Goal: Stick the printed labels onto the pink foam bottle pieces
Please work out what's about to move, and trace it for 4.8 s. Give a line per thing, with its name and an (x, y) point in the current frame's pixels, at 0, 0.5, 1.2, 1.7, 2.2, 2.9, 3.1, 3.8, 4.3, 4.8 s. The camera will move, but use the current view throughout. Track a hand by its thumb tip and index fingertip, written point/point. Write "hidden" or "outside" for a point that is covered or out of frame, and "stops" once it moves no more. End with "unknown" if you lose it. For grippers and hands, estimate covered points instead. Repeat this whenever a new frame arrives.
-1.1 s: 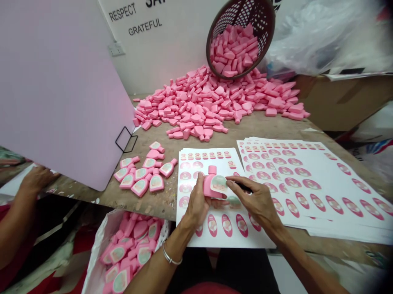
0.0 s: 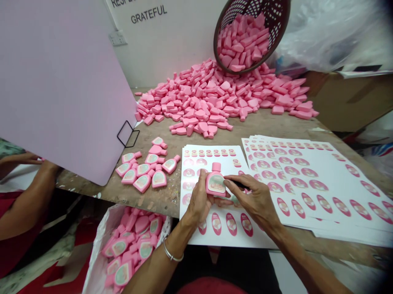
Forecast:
pink foam bottle: (216, 183) (215, 183) (179, 189) (163, 179) (165, 182) stops
pink foam bottle: hidden hidden hidden (211, 129) (214, 202) (230, 206) (231, 205) (230, 202) (229, 202) (225, 199)
black tweezers: (239, 185) (235, 183) (227, 151) (220, 130) (255, 185) (255, 204) (258, 199) (256, 200) (258, 199) (270, 200)
green printed label: (216, 184) (215, 184) (179, 189) (162, 179) (164, 182) stops
left hand: (205, 169)/(224, 176) (210, 172)/(223, 177) (179, 183)/(181, 183) (166, 171)/(159, 164) (224, 197)/(223, 198) (244, 201)/(236, 197) (243, 200)/(236, 197) (241, 196)/(235, 195) (239, 196)/(234, 196) (232, 191)/(232, 192)
right hand: (226, 181)/(223, 179) (224, 181)/(223, 180) (214, 153)/(217, 150) (216, 132)/(219, 133) (244, 185)/(243, 185) (251, 200)/(252, 204) (254, 197)/(255, 201) (251, 197)/(252, 200) (252, 196)/(252, 199) (257, 197)/(263, 198)

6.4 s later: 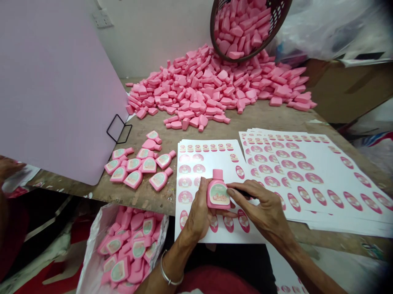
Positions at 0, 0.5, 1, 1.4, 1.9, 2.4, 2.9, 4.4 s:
pink foam bottle: (218, 192) (218, 194) (217, 194) (219, 193) (218, 193) (196, 192) (166, 176) (169, 178)
pink foam bottle: hidden hidden hidden hidden hidden hidden (203, 119) (208, 200)
black tweezers: (241, 192) (246, 194) (245, 196) (246, 195) (248, 186) (220, 178) hidden (234, 194)
green printed label: (219, 194) (223, 195) (220, 197) (220, 196) (219, 196) (195, 193) (166, 176) (169, 178)
left hand: (206, 177)/(225, 183) (205, 180)/(225, 184) (202, 178)/(222, 181) (201, 178)/(223, 181) (228, 196)/(226, 186) (188, 184)/(193, 183) (159, 166)/(154, 158) (216, 196)/(211, 191)
right hand: (229, 191)/(226, 186) (230, 190)/(226, 188) (230, 193)/(227, 190) (231, 192)/(227, 189) (233, 188)/(237, 175) (214, 195)/(215, 168) (200, 122)/(204, 128) (227, 193)/(231, 194)

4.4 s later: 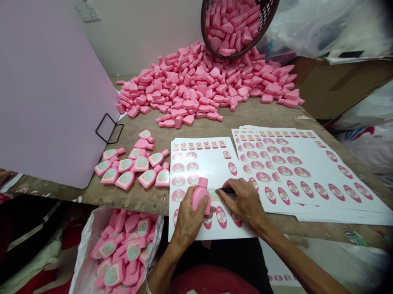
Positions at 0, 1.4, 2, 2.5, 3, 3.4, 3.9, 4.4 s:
pink foam bottle: (201, 198) (198, 197) (205, 200) (227, 202) (176, 183) (162, 179) (141, 187) hidden
black tweezers: (227, 191) (225, 195) (225, 186) (246, 195) (188, 173) (167, 163) (141, 193) (110, 229)
green printed label: (213, 195) (199, 200) (204, 202) (229, 204) (175, 186) (159, 180) (138, 186) hidden
bunch of labeled pink bottles: (128, 164) (128, 164) (128, 164) (128, 164) (128, 164) (128, 167) (128, 181) (98, 246)
left hand: (209, 195)/(204, 189) (208, 199)/(205, 188) (192, 190)/(203, 189) (228, 199)/(221, 187) (165, 207)/(170, 203) (93, 182)/(99, 173) (112, 170)/(117, 167) (69, 250)/(85, 248)
right hand: (220, 191)/(225, 191) (210, 193)/(208, 189) (204, 200)/(211, 174) (229, 191)/(227, 196) (174, 175)/(182, 184) (166, 186)/(162, 156) (144, 197)/(142, 165) (117, 241)/(105, 219)

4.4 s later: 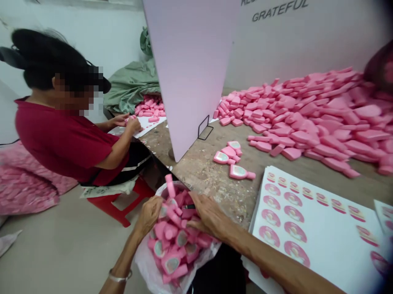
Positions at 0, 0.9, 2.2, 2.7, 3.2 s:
black tweezers: (190, 207) (199, 162) outside outside hidden
sticker sheet with pink labels: (322, 241) (322, 241) (325, 285) outside outside
bunch of labeled pink bottles: (175, 211) (193, 203) hidden hidden hidden
left hand: (161, 198)/(165, 204) (185, 170)/(191, 164) outside unknown
right hand: (192, 220)/(188, 195) (200, 164)/(195, 162) outside outside outside

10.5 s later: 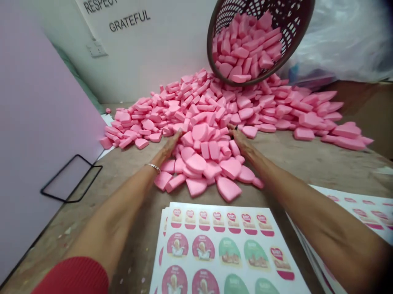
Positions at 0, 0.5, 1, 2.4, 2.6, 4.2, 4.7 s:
pink foam bottle: hidden (217, 286) outside hidden hidden hidden hidden
bunch of plain pink bottles: (206, 159) (195, 189) (185, 211) stops
left hand: (178, 128)/(184, 134) (163, 162)/(172, 168) outside unknown

